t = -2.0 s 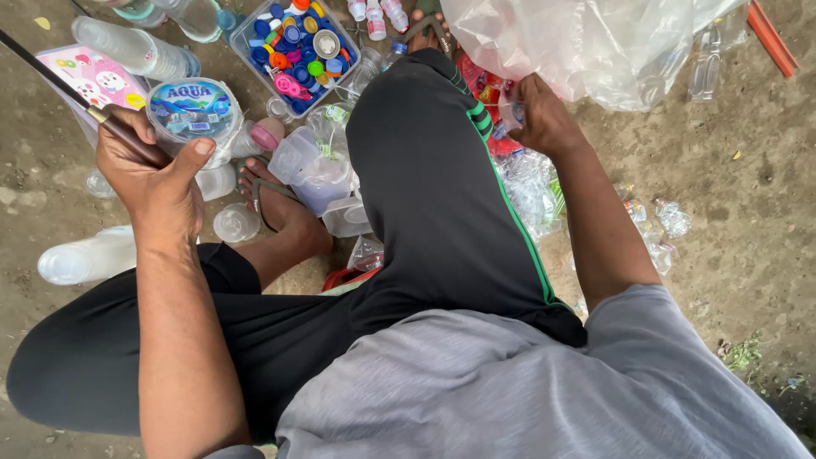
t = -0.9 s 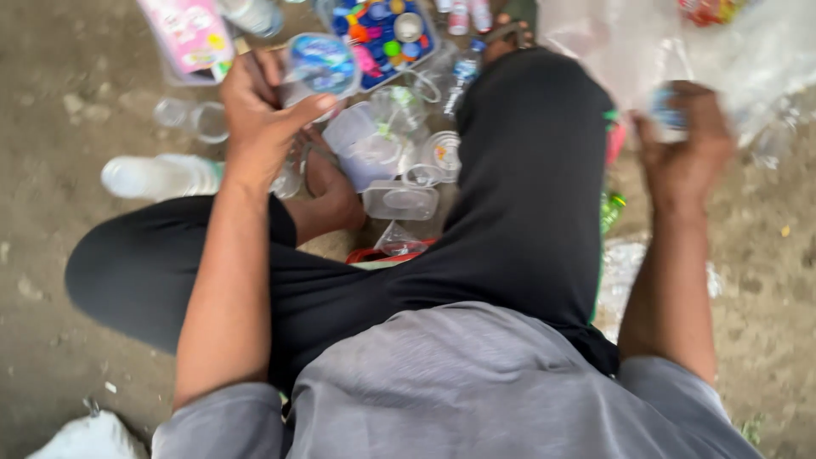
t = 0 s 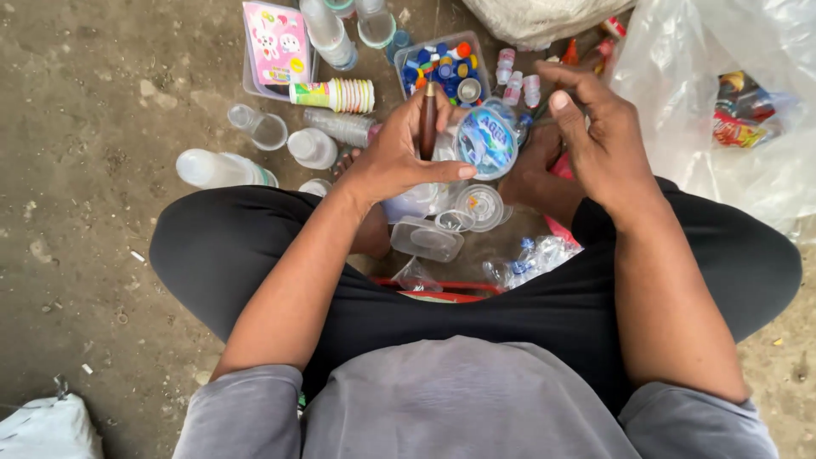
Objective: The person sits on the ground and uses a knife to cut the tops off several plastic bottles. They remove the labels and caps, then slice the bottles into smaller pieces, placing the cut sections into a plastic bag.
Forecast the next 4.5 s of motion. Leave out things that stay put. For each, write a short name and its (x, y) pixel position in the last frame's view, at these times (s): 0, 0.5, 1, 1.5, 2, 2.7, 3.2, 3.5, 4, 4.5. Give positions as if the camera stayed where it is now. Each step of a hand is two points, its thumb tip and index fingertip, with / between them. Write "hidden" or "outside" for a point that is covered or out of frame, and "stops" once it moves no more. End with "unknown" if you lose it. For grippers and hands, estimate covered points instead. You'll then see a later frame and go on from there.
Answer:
knife with brown wooden handle: (428, 108) (473, 126) (612, 17) (499, 62) (487, 87) (463, 75) (540, 72) (515, 93) (496, 116) (507, 108)
clear cup with blue Aqua lid: (483, 142) (511, 178) (496, 158) (460, 131) (431, 130) (441, 122) (444, 100) (433, 90) (447, 102) (457, 99)
left hand: (468, 172)/(438, 130) (492, 187)/(509, 134) (490, 197)/(508, 126) (462, 169)/(459, 94) (452, 166)/(450, 122) (471, 162)/(443, 94) (485, 117)/(456, 75) (472, 107)/(447, 59) (463, 111)/(464, 69) (485, 119)/(473, 69)
right hand: (554, 100)/(540, 70) (488, 121)/(465, 106) (624, 20)/(607, 37) (474, 115)/(489, 69) (465, 139)/(486, 62) (447, 130)/(499, 56) (582, 43)/(548, 34) (539, 112)/(537, 99) (526, 131)/(538, 138) (537, 121)/(537, 116)

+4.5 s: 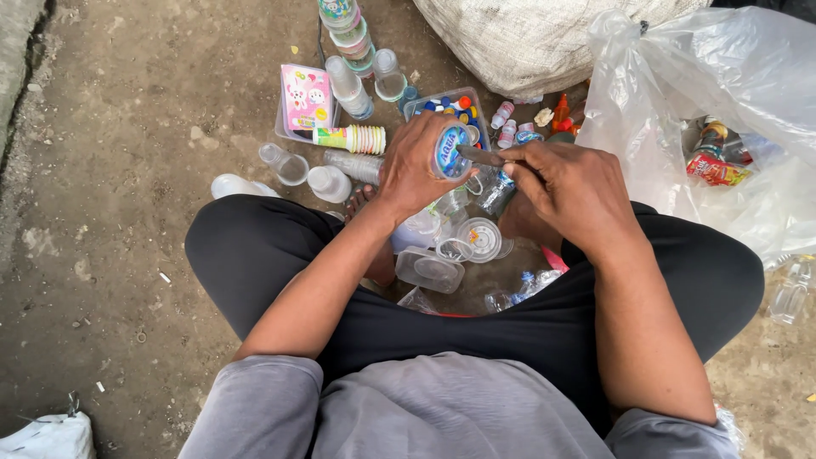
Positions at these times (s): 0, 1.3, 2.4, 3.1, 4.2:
knife with brown wooden handle: (490, 158) (509, 163) (478, 169) (503, 165) (530, 174)
clear cup with blue Aqua lid: (450, 150) (457, 159) (457, 157) (460, 160) (482, 179)
left hand: (474, 168)/(463, 127) (466, 173)/(459, 133) (472, 166)/(465, 129) (473, 194)/(475, 141) (482, 212)/(499, 173)
right hand: (515, 169)/(515, 165) (538, 177)/(530, 159) (500, 179)/(509, 190) (554, 182)/(531, 176) (503, 193)/(504, 178)

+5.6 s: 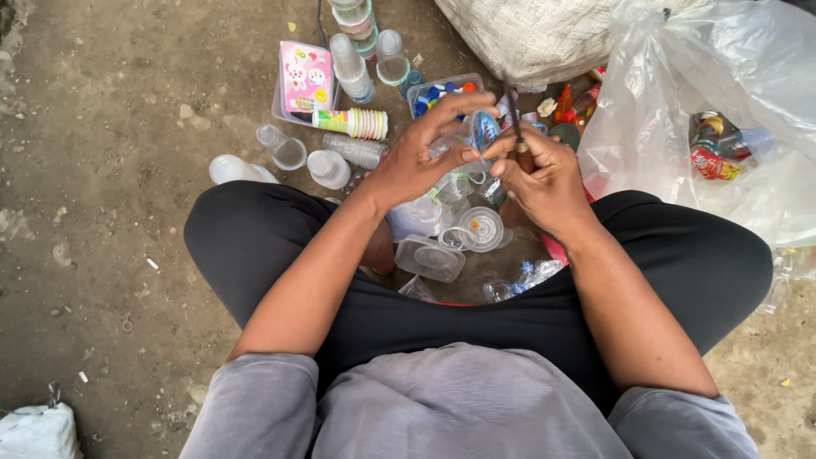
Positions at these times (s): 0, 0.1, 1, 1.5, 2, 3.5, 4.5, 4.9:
knife with brown wooden handle: (516, 131) (506, 127) (541, 126) (522, 125) (524, 80) (493, 129) (512, 142) (501, 148)
clear cup with blue Aqua lid: (477, 134) (475, 145) (476, 148) (484, 150) (489, 159) (470, 138) (450, 132) (450, 144)
left hand: (481, 151)/(489, 98) (476, 152)/(483, 138) (494, 195)/(486, 108) (510, 185)/(491, 109) (495, 176)/(496, 142) (478, 164)/(472, 143) (456, 171)/(454, 104) (458, 181)/(459, 120)
right hand: (491, 162)/(492, 159) (485, 173)/(491, 171) (504, 140)/(504, 135) (498, 126)/(508, 135) (500, 125)/(501, 135) (476, 166)/(488, 168) (542, 152)/(544, 144) (526, 154)/(535, 148)

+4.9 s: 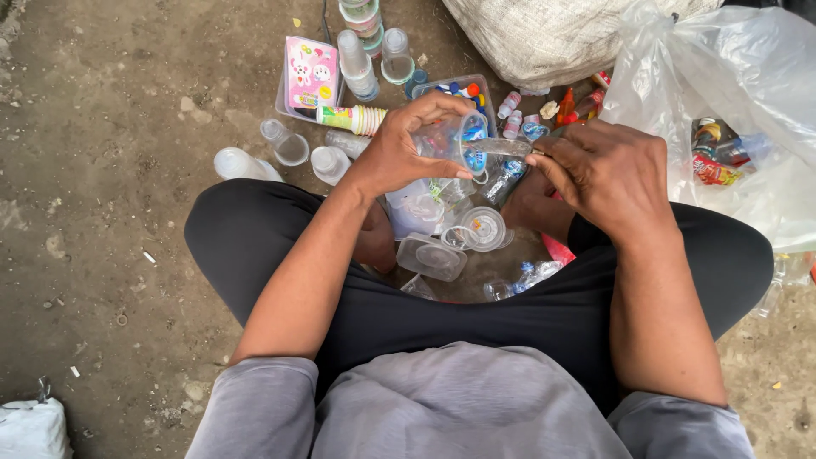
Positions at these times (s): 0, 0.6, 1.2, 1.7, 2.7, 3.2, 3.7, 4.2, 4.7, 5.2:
knife with brown wooden handle: (510, 148) (512, 162) (586, 121) (527, 115) (598, 86) (562, 72) (562, 80) (554, 80) (526, 151) (510, 147)
clear cup with blue Aqua lid: (459, 142) (465, 156) (479, 158) (488, 157) (506, 158) (499, 154) (507, 161) (500, 156) (488, 159) (477, 157)
left hand: (465, 180)/(469, 118) (461, 186)/(471, 132) (476, 183)/(484, 126) (496, 185)/(496, 117) (523, 183)/(503, 159) (522, 179)/(506, 120) (523, 180)/(518, 144) (522, 182)/(494, 154) (498, 200)/(501, 118) (491, 189)/(492, 121)
right hand: (535, 154)/(544, 148) (534, 163)/(540, 155) (550, 136)/(583, 147) (499, 143)/(529, 148) (536, 112)/(568, 118) (530, 95)/(522, 88) (530, 109)/(527, 117) (536, 103)/(529, 124) (500, 172)/(511, 177) (499, 189)/(513, 192)

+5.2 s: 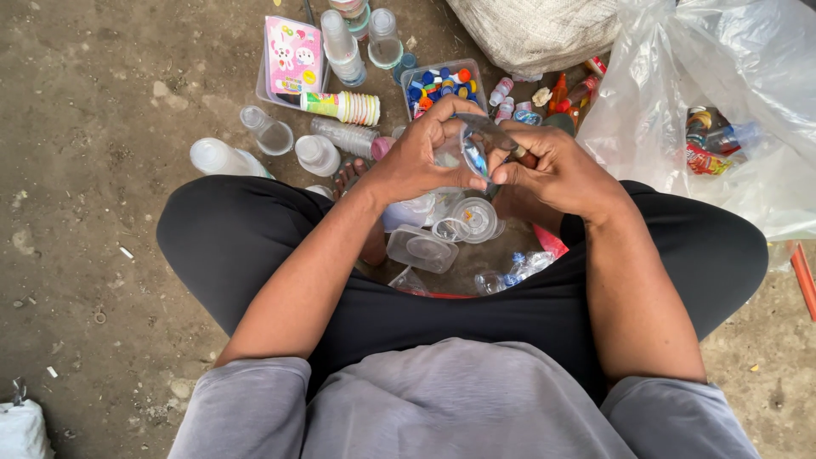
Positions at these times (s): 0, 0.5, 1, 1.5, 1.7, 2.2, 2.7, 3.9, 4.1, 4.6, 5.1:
knife with brown wooden handle: (500, 140) (521, 116) (497, 155) (506, 169) (504, 176) (517, 150) (518, 92) outside (413, 10) outside (327, 13)
clear cup with blue Aqua lid: (467, 150) (447, 131) (439, 121) (451, 137) (457, 146) (452, 133) (472, 140) (408, 8) (415, 21) outside (319, 16)
left hand: (481, 184)/(482, 114) (472, 174)/(464, 114) (442, 149)/(439, 89) (450, 156)/(457, 105) (455, 157)/(465, 114) (451, 162)/(454, 100) (481, 173)/(472, 120) (395, 64)/(387, 56) (392, 65)/(382, 54) (395, 70)/(387, 53) (385, 62)/(387, 52)
right hand: (489, 184)/(503, 187) (500, 158)/(512, 121) (523, 161)/(533, 161) (531, 177)/(532, 165) (527, 185)/(530, 174) (537, 157)/(550, 156) (510, 138)/(509, 120) (422, 8)/outside (429, 17)/outside outside (329, 21)/(327, 2)

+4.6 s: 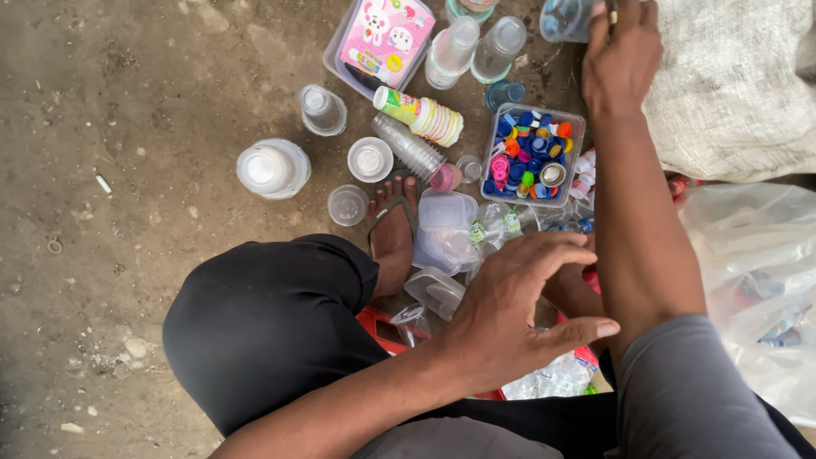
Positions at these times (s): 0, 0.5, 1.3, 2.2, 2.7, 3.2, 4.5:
knife with brown wooden handle: (612, 13) (471, 10) (496, 39) (676, 236) (635, 263) (637, 267) (708, 240)
clear cup with blue Aqua lid: (566, 19) (459, 7) hidden hidden hidden hidden hidden
clear cup with green rim: (531, 224) (531, 224) (531, 224) (531, 224) (531, 224) (552, 225) (603, 249)
left hand: (606, 330)/(591, 260) (605, 324)/(591, 256) (616, 372)/(605, 322) (486, 240)/(503, 180) (508, 270)/(508, 204) (501, 266)/(502, 207) (570, 302)/(648, 242)
right hand: (603, 8)/outside (469, 22)/outside (483, 67)/(512, 14) (668, 255)/(680, 254) (577, 253)/(594, 251) (581, 247)/(597, 234) (610, 300)/(638, 272)

